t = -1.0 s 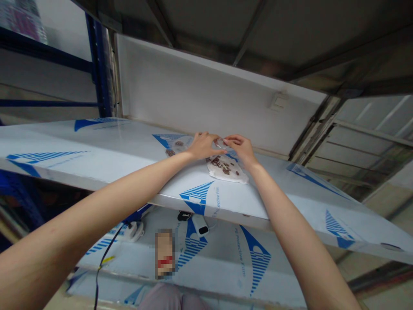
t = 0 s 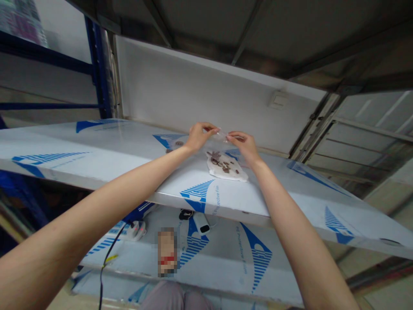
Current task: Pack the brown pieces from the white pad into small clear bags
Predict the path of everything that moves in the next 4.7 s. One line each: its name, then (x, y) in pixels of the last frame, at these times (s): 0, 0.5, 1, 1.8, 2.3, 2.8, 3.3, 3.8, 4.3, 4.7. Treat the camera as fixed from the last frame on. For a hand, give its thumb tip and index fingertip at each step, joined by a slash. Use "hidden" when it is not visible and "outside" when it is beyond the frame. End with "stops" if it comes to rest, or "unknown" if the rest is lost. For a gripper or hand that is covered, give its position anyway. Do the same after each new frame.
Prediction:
small clear zip bag: (218, 144) (219, 145) (225, 144) (225, 145) (225, 145) (225, 144) (230, 140) stops
left hand: (218, 129)/(218, 132) (215, 129)/(216, 132) (217, 131)/(218, 134) (220, 134)/(220, 138) (221, 134)/(221, 138) (222, 133)/(222, 137) (224, 154)/(223, 156) (226, 154)/(227, 155) (230, 153)/(227, 156) (230, 156)/(231, 157)
right hand: (226, 136)/(227, 136) (225, 140)/(227, 138) (233, 133)/(231, 135) (229, 134)/(229, 138) (228, 135)/(228, 139) (230, 135)/(228, 138) (237, 131)/(234, 135) stops

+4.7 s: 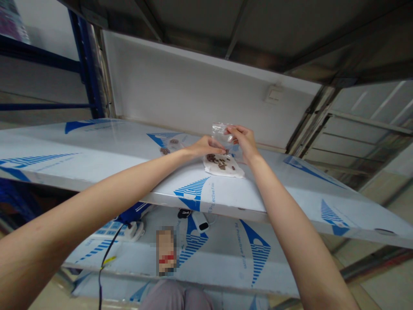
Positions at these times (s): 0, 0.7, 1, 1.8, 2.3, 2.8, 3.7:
small clear zip bag: (222, 138) (222, 140) (219, 144) (221, 148) (174, 113) hidden hidden
small clear zip bag: hidden hidden hidden hidden hidden (248, 149) (214, 138)
left hand: (225, 152)/(226, 154) (219, 129)/(221, 135) (216, 132)/(216, 135) (220, 136)/(220, 143) (167, 109)/(171, 109) (187, 129)/(186, 127) (217, 137)/(214, 144)
right hand: (228, 128)/(226, 131) (225, 128)/(225, 133) (222, 133)/(224, 136) (222, 137)/(224, 141) (239, 154)/(240, 145) (242, 142)/(243, 143) (226, 130)/(226, 126)

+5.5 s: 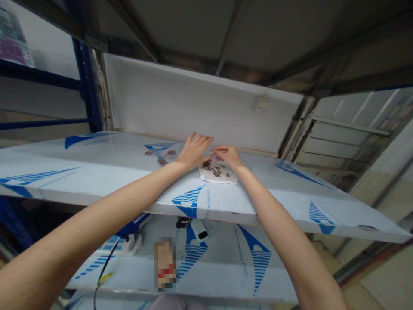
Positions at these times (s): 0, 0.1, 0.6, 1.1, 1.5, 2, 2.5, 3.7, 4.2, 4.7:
small clear zip bag: (212, 152) (211, 150) (207, 151) (201, 153) (203, 150) (206, 149) (203, 148) (205, 146) (205, 148) (207, 150)
left hand: (212, 154)/(212, 139) (211, 152)/(210, 137) (207, 154)/(205, 140) (203, 149)/(200, 137) (207, 151)/(203, 142) (211, 152)/(207, 143) (206, 147)/(202, 141) (206, 149)/(202, 139) (207, 151)/(204, 140) (208, 156)/(207, 145)

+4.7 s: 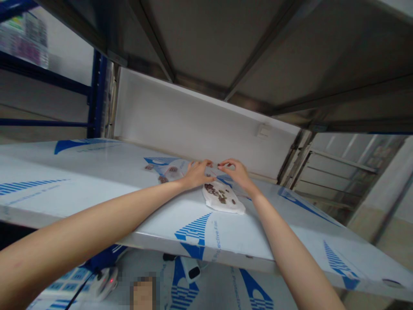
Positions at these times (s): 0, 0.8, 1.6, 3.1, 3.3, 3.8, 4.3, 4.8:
left hand: (214, 178)/(212, 165) (212, 173)/(210, 161) (214, 175)/(211, 164) (211, 176)/(212, 171) (211, 177)/(213, 171) (215, 179)/(217, 173) (215, 184)/(217, 171) (218, 171)/(218, 167)
right hand: (218, 166)/(218, 166) (212, 184)/(211, 187) (216, 166)/(213, 167) (224, 163)/(225, 163) stops

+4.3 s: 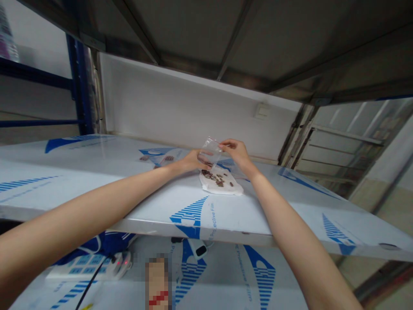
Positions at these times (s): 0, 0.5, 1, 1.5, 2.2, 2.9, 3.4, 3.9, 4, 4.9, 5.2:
left hand: (211, 169)/(213, 156) (212, 155)/(213, 152) (211, 151)/(203, 137) (209, 152)/(204, 139) (208, 154)/(205, 142) (211, 157)/(207, 145) (204, 140)/(205, 141) (201, 140)/(203, 142) (203, 140)/(204, 143) (205, 140)/(206, 144) (207, 140)/(208, 145)
right hand: (218, 145)/(219, 146) (217, 147)/(217, 147) (206, 148)/(206, 151) (207, 162)/(205, 162) (206, 171)/(207, 173) (208, 148)/(207, 150) (214, 145)/(216, 146) (214, 144)/(216, 141) stops

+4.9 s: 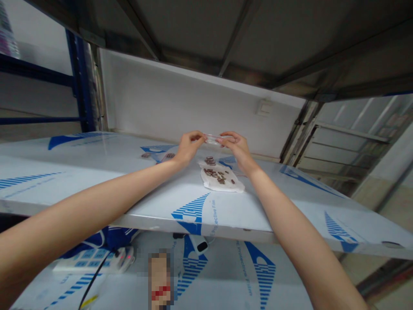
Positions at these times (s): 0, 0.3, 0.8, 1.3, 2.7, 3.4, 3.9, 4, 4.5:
small clear zip bag: (211, 150) (211, 151) (208, 154) (209, 153) (171, 158) hidden hidden hidden hidden
left hand: (207, 137)/(207, 140) (209, 137)/(210, 141) (210, 140)/(210, 145) (211, 140)/(210, 143) (181, 154)/(177, 159) (212, 153)/(213, 158) (209, 149)/(208, 155) (210, 149)/(208, 156) (209, 157)/(205, 163)
right hand: (218, 139)/(220, 136) (216, 140)/(220, 137) (212, 141)/(218, 136) (212, 142)/(220, 137) (240, 171)/(237, 165) (213, 146)/(211, 142) (208, 156)/(206, 157) (207, 155)/(205, 157) (218, 155)/(215, 159)

